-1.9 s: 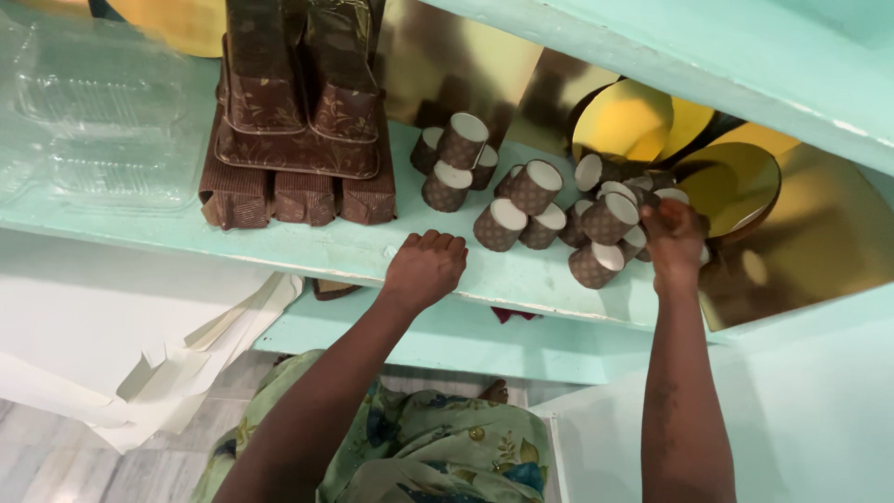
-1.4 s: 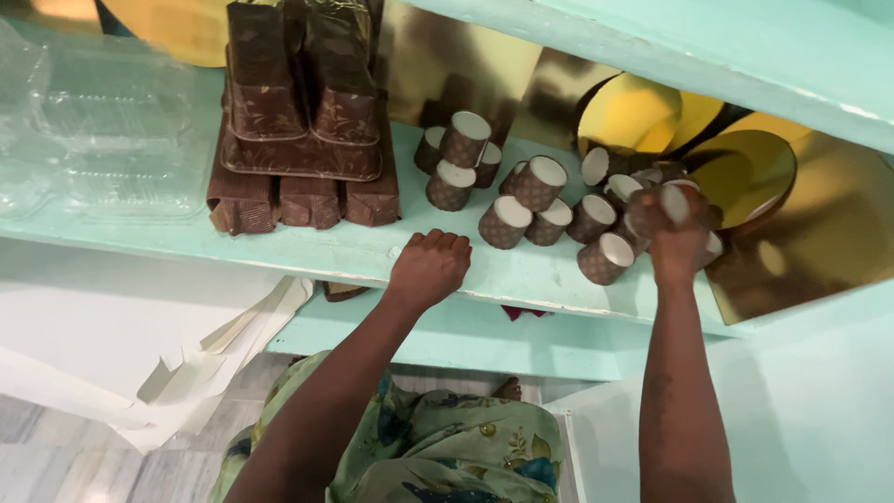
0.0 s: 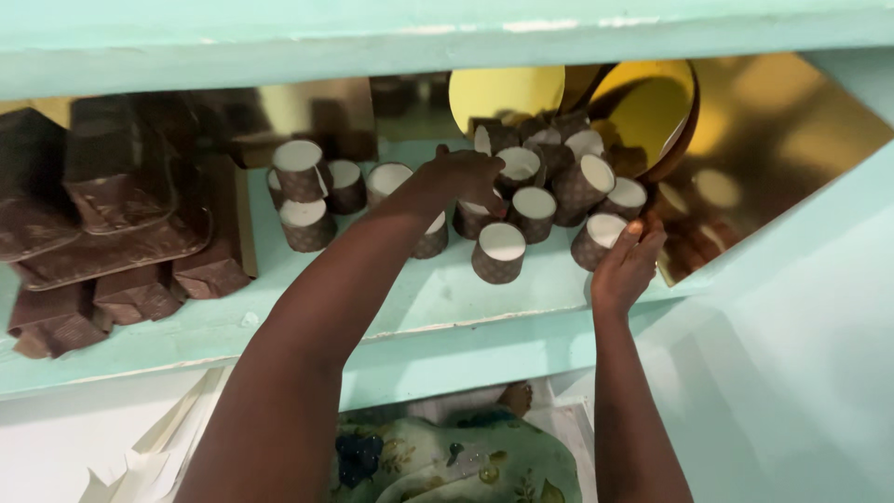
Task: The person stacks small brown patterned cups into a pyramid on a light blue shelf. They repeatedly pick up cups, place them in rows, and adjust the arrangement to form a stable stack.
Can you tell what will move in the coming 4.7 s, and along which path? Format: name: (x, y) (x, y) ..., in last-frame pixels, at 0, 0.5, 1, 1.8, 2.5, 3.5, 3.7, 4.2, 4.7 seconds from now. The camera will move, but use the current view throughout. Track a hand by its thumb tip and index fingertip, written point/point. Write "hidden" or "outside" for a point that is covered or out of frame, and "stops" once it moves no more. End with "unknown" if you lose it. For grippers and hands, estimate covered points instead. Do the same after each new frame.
small brown patterned cup: (599, 240) (592, 244) (593, 245) (617, 257) (501, 221) stops
small brown patterned cup: (493, 140) (493, 140) (493, 140) (493, 140) (493, 140) (549, 140) (520, 189) (430, 343) (324, 298)
small brown patterned cup: (532, 212) (532, 212) (527, 224) (530, 238) stops
left hand: (499, 218)/(496, 172) (522, 212)/(509, 189) (553, 234)/(547, 210) (417, 359)/(440, 339) (429, 370)/(439, 352) (436, 370)/(440, 351) (428, 365)/(442, 352) (408, 389)/(379, 325) (352, 327)/(312, 281)
right hand: (635, 222)/(652, 216) (635, 230)/(655, 222) (635, 224)/(660, 219) (621, 239)/(668, 225) (577, 152)/(598, 127) (588, 157)/(585, 137) (589, 101)/(610, 91) (466, 375)/(465, 365) (491, 386)/(494, 359)

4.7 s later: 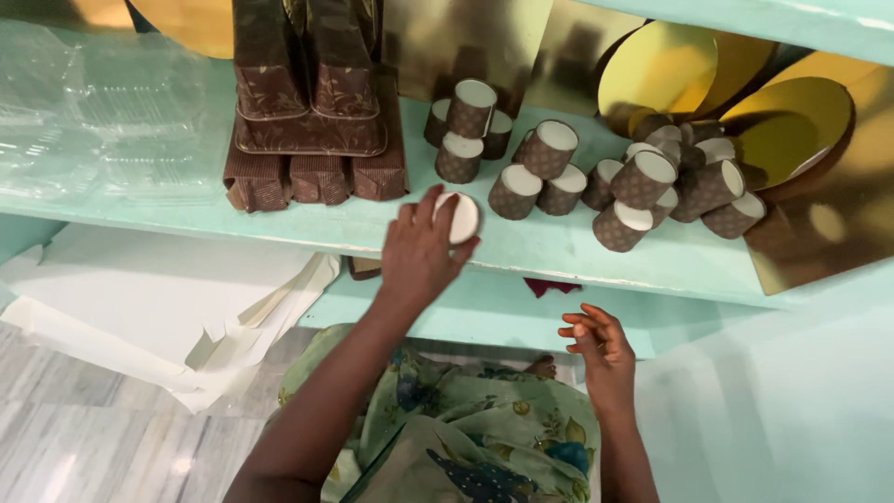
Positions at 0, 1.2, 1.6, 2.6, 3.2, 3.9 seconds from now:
small brown patterned cup: (711, 186) (719, 191) (546, 206) (475, 230) stops
small brown patterned cup: (454, 219) (448, 226) (438, 218) (432, 222) (429, 223) (419, 218)
small brown patterned cup: hidden hidden (662, 185) (683, 197) (628, 146) (448, 202)
small brown patterned cup: (735, 215) (735, 215) (735, 215) (735, 215) (735, 215) (693, 203)
left hand: (473, 249)/(450, 202) (467, 254)/(445, 210) (457, 240)/(412, 185) (459, 257)/(432, 210) (464, 261)/(422, 213) (448, 256)/(427, 213)
right hand: (578, 325)/(580, 305) (705, 179)/(777, 171) (537, 234)/(567, 195) (695, 216)/(698, 203) (659, 190)/(658, 183) (692, 191)/(698, 175)

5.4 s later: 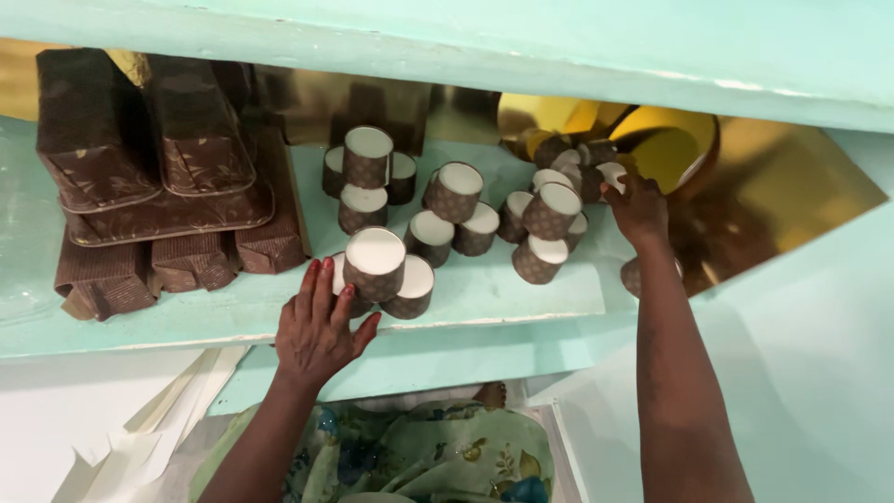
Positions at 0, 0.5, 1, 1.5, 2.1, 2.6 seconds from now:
small brown patterned cup: (638, 275) (638, 275) (638, 275) (628, 254) (603, 278) (603, 278)
small brown patterned cup: (605, 182) (613, 168) (663, 224) (655, 245) (643, 275) (643, 275)
right hand: (603, 186)/(620, 178) (595, 175)/(620, 152) (652, 241)/(683, 226) (624, 280)/(653, 250) (666, 220)/(680, 217) (605, 198)/(628, 179)

